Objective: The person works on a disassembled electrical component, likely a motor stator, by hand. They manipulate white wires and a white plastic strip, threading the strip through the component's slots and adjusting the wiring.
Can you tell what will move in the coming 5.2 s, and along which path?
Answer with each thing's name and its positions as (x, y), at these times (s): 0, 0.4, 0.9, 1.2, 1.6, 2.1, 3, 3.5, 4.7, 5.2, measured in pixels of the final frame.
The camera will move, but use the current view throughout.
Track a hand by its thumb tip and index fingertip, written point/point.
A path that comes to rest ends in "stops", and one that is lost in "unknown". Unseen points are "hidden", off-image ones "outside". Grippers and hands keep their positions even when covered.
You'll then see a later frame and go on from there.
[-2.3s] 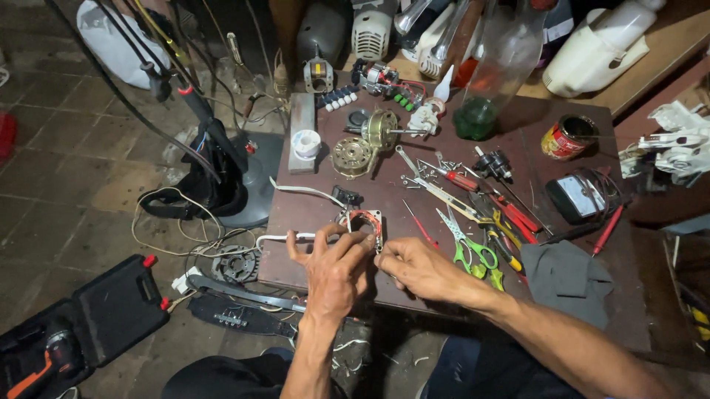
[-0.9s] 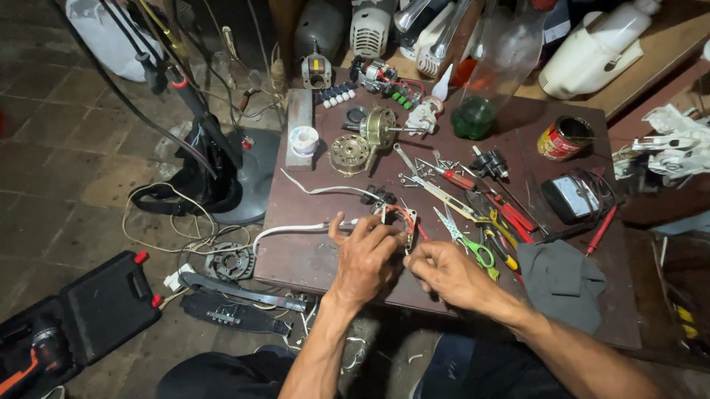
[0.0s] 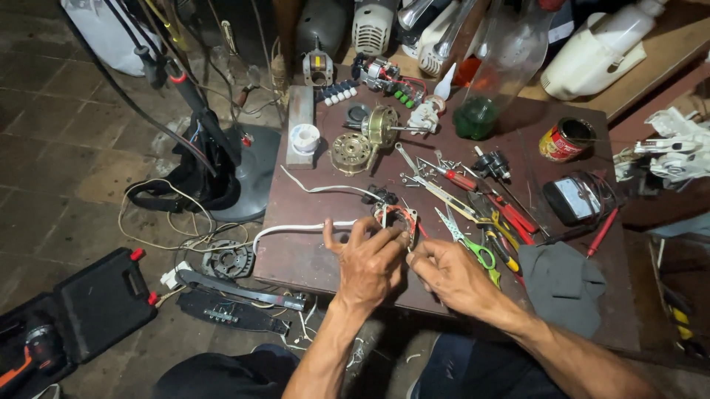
white plastic strip: (325, 190) (325, 190) (325, 190) (324, 191) (315, 185) (325, 189) (380, 204) (448, 177) (373, 279) (380, 200)
right hand: (413, 262)/(415, 276) (413, 261)/(414, 275) (415, 247)/(402, 243) (396, 209)/(400, 201) (387, 211)/(394, 206) (387, 212)/(392, 202) (406, 226)/(407, 208) (443, 226)/(447, 208) (413, 253)/(411, 238) (419, 254)/(416, 253)

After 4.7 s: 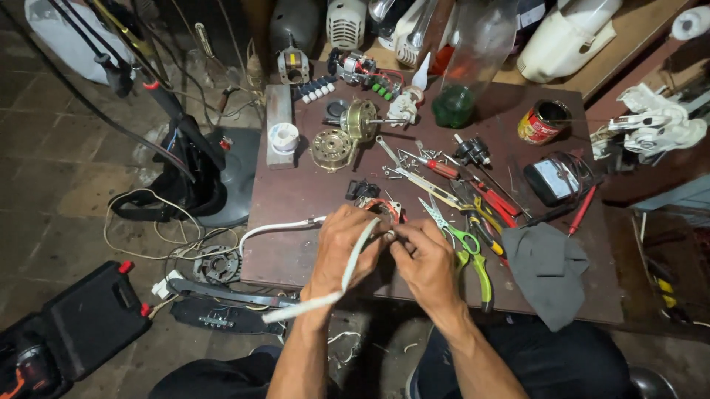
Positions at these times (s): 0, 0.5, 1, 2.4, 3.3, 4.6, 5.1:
white plastic strip: (349, 272) (346, 194) (342, 190) (355, 189) (331, 281) (400, 268) (413, 294)
left hand: (387, 234)/(387, 235) (383, 241)/(387, 239) (378, 239)/(387, 233) (388, 244)/(396, 235) (370, 255)/(368, 246) (390, 277)/(391, 273) (404, 304)/(396, 304)
right hand: (396, 244)/(393, 229) (401, 244)/(399, 244) (403, 245)/(402, 241) (389, 213)/(399, 189) (424, 262)/(423, 252) (418, 267)/(420, 254) (432, 288)/(435, 292)

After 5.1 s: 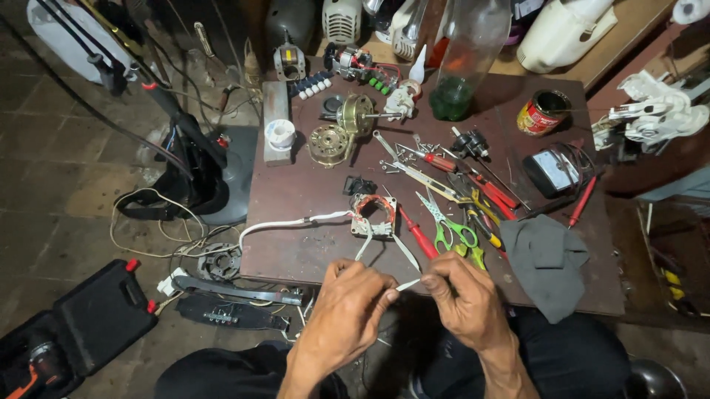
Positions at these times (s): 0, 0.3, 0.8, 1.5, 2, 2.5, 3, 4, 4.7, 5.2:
motor stator with copper windings: (374, 216) (374, 216) (374, 216) (374, 216) (376, 213) (370, 203) (373, 198) (372, 202) (375, 209) (380, 211)
white plastic strip: (406, 285) (419, 296) (420, 300) (393, 280) (390, 260) (400, 215) (401, 204) (400, 206) (404, 216) (392, 220)
left hand: (399, 295)/(391, 296) (408, 304)/(407, 305) (356, 252)/(356, 188) (347, 247)/(375, 188) (344, 215)/(368, 207) (364, 228)/(372, 179) (362, 221)/(366, 188) (374, 232)/(363, 193) stops
right hand: (427, 279)/(431, 283) (430, 299)/(415, 275) (446, 285)/(431, 281) (395, 274)/(404, 262) (395, 275)/(395, 265) (391, 237)/(385, 229) (385, 220)/(387, 217) (379, 229)/(376, 230) (375, 235)/(386, 237) (375, 237)/(381, 240)

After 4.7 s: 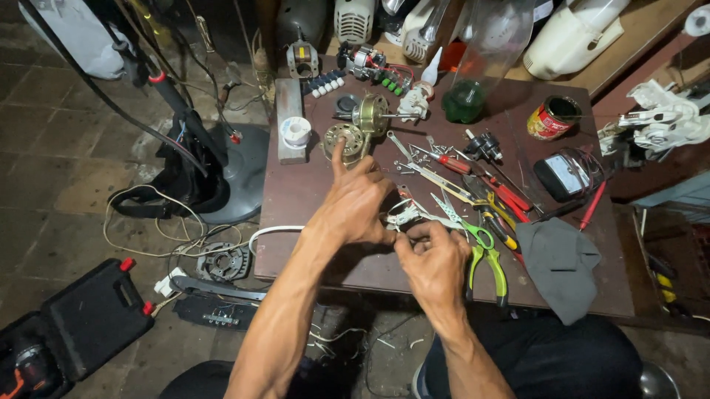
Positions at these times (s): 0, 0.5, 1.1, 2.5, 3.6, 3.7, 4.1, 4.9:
white plastic strip: (427, 219) (415, 224) (427, 232) (427, 230) (428, 235) (429, 235) (408, 235) (402, 228)
left hand: (395, 237)/(386, 197) (391, 238)/(388, 198) (373, 239)/(390, 201) (370, 233)/(390, 195) (389, 215)/(399, 205) (388, 212)/(398, 203) (395, 195)/(408, 185) (405, 190)/(396, 171)
right hand: (397, 238)/(408, 240) (397, 241)/(403, 243) (391, 244)/(400, 246) (387, 239)/(395, 241) (393, 245)/(398, 245) (393, 244)/(399, 247) (417, 243)/(419, 243) (431, 224)/(434, 219)

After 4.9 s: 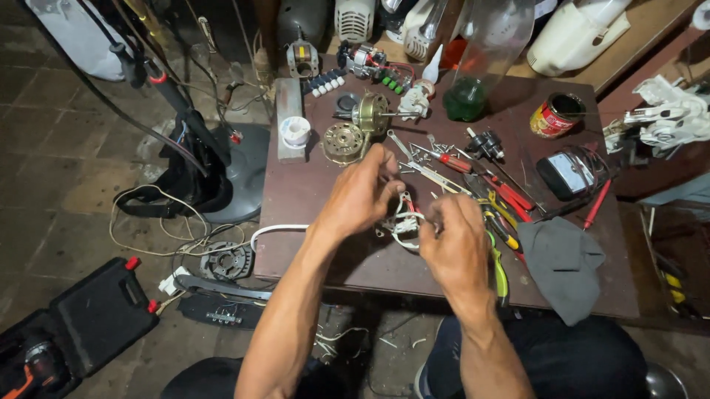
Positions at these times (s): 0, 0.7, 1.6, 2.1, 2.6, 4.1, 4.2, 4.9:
motor stator with copper windings: (404, 217) (399, 216) (397, 214) (401, 216) (399, 214) (389, 222) (392, 222) (398, 218)
white plastic strip: (399, 227) (411, 201) (401, 209) (404, 198) (420, 172) (367, 181) (376, 170) (411, 155)
left hand: (402, 188)/(393, 169) (404, 187)/(390, 169) (391, 216)/(395, 207) (390, 216)/(393, 210) (393, 218)/(396, 215) (380, 230)/(385, 194) (374, 233)/(384, 198) (374, 234)/(387, 208)
right hand: (429, 223)/(432, 218) (408, 221)/(412, 207) (404, 223)/(405, 217) (411, 178)/(411, 182) (433, 147)/(429, 152) (394, 213)/(391, 208) (394, 206)/(390, 204) (399, 194)/(400, 195)

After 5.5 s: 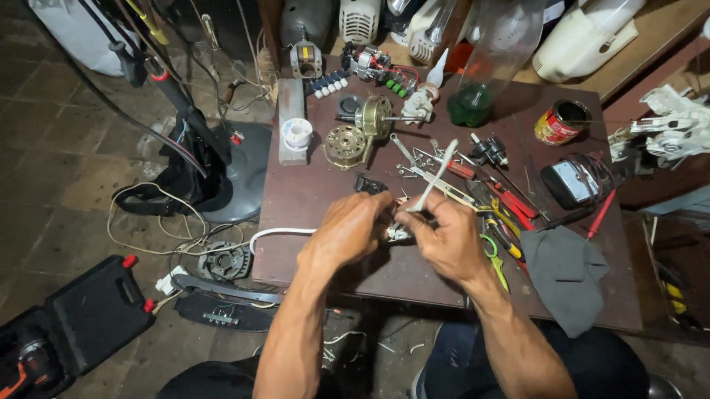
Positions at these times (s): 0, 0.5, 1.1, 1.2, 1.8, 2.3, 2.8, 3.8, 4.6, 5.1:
motor stator with copper windings: (395, 225) (400, 219) (402, 222) (400, 221) (403, 221) (398, 218) (392, 210) (397, 216) (397, 226) (401, 236)
white plastic strip: (434, 181) (421, 219) (423, 249) (402, 253) (390, 267) (452, 182) (396, 180) (422, 220) (422, 220) (411, 238)
left hand: (375, 246)/(387, 214) (373, 250)/(392, 216) (372, 247)/(387, 230) (373, 247)/(386, 230) (385, 235)/(393, 224) (395, 245)/(395, 239) (392, 242)/(386, 247) (402, 238)/(395, 236) (386, 248)/(388, 247) (400, 255)/(396, 253)
right hand: (400, 215)/(399, 215) (399, 251)/(395, 245) (391, 265)/(393, 266) (391, 265)/(389, 270) (391, 272)/(393, 282) (425, 223)/(408, 225) (404, 222)/(398, 233) (425, 197)/(415, 196) (411, 201)/(406, 196) (416, 224)/(415, 227)

